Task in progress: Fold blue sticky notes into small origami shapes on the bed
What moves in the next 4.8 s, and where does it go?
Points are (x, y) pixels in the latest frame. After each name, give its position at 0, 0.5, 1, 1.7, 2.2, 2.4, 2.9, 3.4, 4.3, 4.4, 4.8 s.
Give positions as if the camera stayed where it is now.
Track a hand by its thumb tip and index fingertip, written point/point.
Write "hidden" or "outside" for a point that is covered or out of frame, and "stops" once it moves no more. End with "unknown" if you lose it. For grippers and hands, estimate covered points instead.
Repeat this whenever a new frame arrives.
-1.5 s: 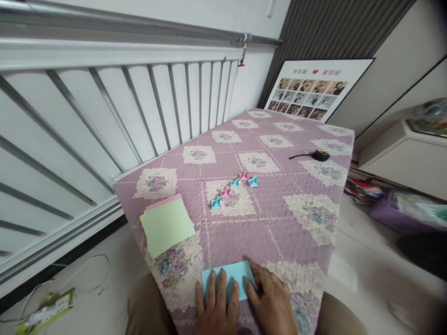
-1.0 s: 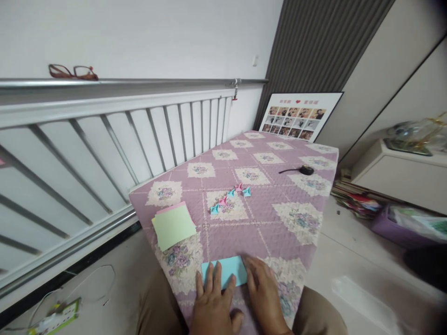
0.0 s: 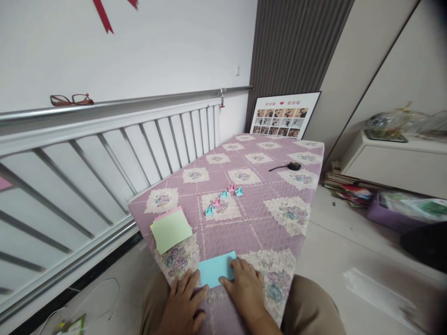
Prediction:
blue sticky note: (218, 270) (220, 270) (220, 270) (220, 269) (223, 270) (215, 276) (223, 299) (232, 314) (228, 300) stops
left hand: (196, 314)/(208, 288) (194, 311)/(207, 289) (194, 310)/(206, 289) (206, 287)/(208, 284) (205, 287)/(208, 286) (205, 295)/(211, 295) (205, 321)/(213, 312) (224, 334)/(225, 323) (214, 310)/(214, 314) (217, 312)/(217, 305) (234, 330)/(236, 306)
right hand: (227, 277)/(230, 266) (248, 268)/(247, 256) (239, 273)/(238, 250) (216, 295)/(210, 290) (219, 287)/(216, 290) (218, 293)/(216, 298) (238, 312)/(232, 315) unknown

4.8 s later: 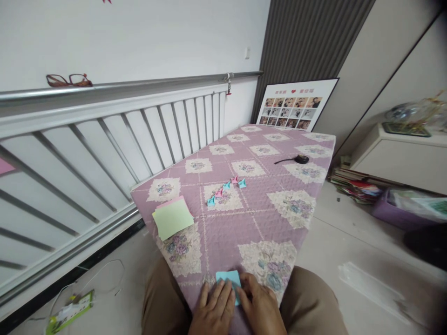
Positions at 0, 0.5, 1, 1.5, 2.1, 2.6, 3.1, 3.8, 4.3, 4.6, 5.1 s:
blue sticky note: (228, 287) (229, 289) (234, 291) (237, 330) outside outside (221, 332) outside outside outside (218, 333)
left hand: (233, 313)/(235, 292) (227, 314)/(219, 278) (226, 286)/(230, 291) (227, 316)/(226, 323) outside outside (215, 309)/(212, 325) (211, 316)/(211, 330) (213, 318)/(211, 334) (215, 317)/(212, 333) (205, 311)/(206, 324)
right hand: (240, 286)/(239, 281) (239, 281)/(239, 273) (249, 278)/(248, 267) (239, 307)/(246, 317) outside outside (225, 311)/(228, 314) (233, 310)/(232, 326) (235, 309)/(235, 320) (236, 306)/(238, 322) (225, 315)/(232, 327)

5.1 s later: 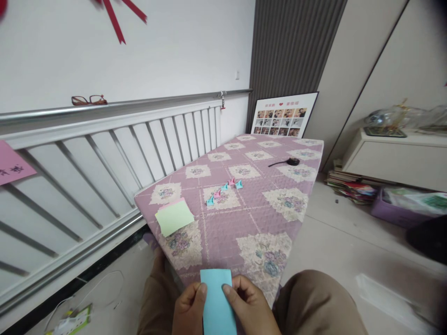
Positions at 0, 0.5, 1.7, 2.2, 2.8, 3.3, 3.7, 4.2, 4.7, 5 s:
blue sticky note: (218, 303) (217, 302) (210, 303) (210, 303) (208, 301) (207, 299) (202, 299) (205, 303) (207, 302) (215, 305)
left hand: (205, 283)/(208, 301) (205, 283)/(207, 300) (197, 280)/(199, 290) (199, 279)/(199, 290) (194, 276)/(195, 286) (192, 274)/(194, 285) (188, 275)/(190, 284) (191, 277)/(194, 286) unknown
right hand: (223, 285)/(230, 298) (224, 281)/(231, 294) (216, 287)/(223, 302) (219, 284)/(223, 298) (215, 290)/(223, 305) (215, 292)/(222, 307) (213, 298)/(222, 312) (212, 291)/(219, 306) (214, 281)/(219, 295) (218, 284)/(225, 296)

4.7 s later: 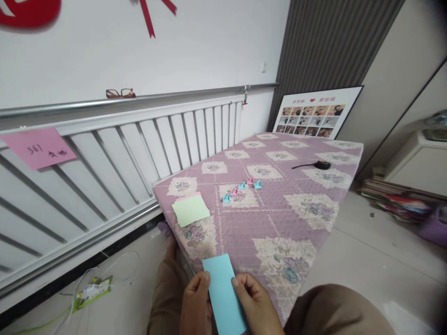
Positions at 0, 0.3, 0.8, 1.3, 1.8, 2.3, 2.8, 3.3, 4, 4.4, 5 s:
blue sticky note: (224, 296) (232, 301) (239, 330) (233, 319) (235, 322) (234, 298) (243, 274) (251, 277) (255, 288) (252, 280) (252, 281)
right hand: (232, 277)/(236, 292) (236, 281)/(243, 295) (239, 302)/(238, 309) (252, 300)/(255, 310) (248, 293)/(245, 291) (248, 289)/(247, 296) (249, 282)/(245, 285) (256, 291)/(252, 292) (273, 307)/(266, 294) (264, 285)/(264, 268) (266, 280)/(263, 283)

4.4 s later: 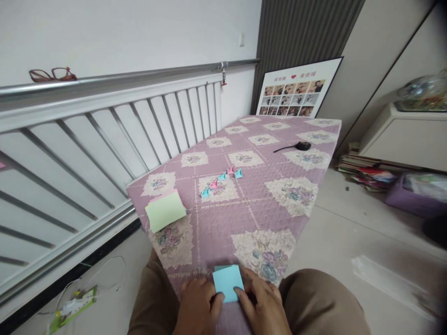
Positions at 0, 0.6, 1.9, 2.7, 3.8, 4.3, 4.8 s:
left hand: (217, 295)/(218, 299) (218, 294)/(215, 301) (230, 301)/(233, 283) (236, 322)/(235, 285) outside/(235, 286) outside/(234, 285) unknown
right hand: (239, 287)/(240, 269) (241, 282)/(238, 286) (238, 278)/(234, 278) (241, 287)/(238, 278) (243, 295)/(245, 302) (243, 291)/(244, 304) (248, 297)/(243, 299)

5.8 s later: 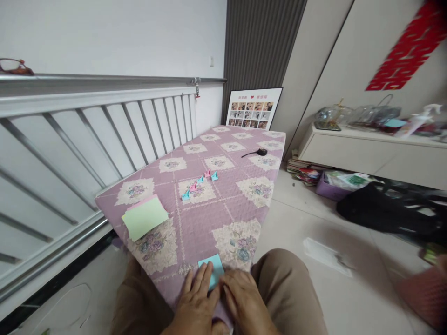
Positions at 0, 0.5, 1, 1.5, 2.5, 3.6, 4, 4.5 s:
left hand: (218, 327)/(223, 282) (210, 326)/(218, 285) (208, 311)/(213, 291) (211, 306)/(216, 292) (209, 304)/(216, 290) (213, 311)/(215, 289) (205, 303)/(210, 288) (203, 301)/(207, 292)
right hand: (229, 287)/(219, 280) (226, 290)/(217, 282) (225, 289)/(217, 283) (220, 260)/(217, 250) (218, 255)/(214, 254) (218, 278)/(215, 282) (216, 281)/(217, 282) (232, 273)/(236, 276)

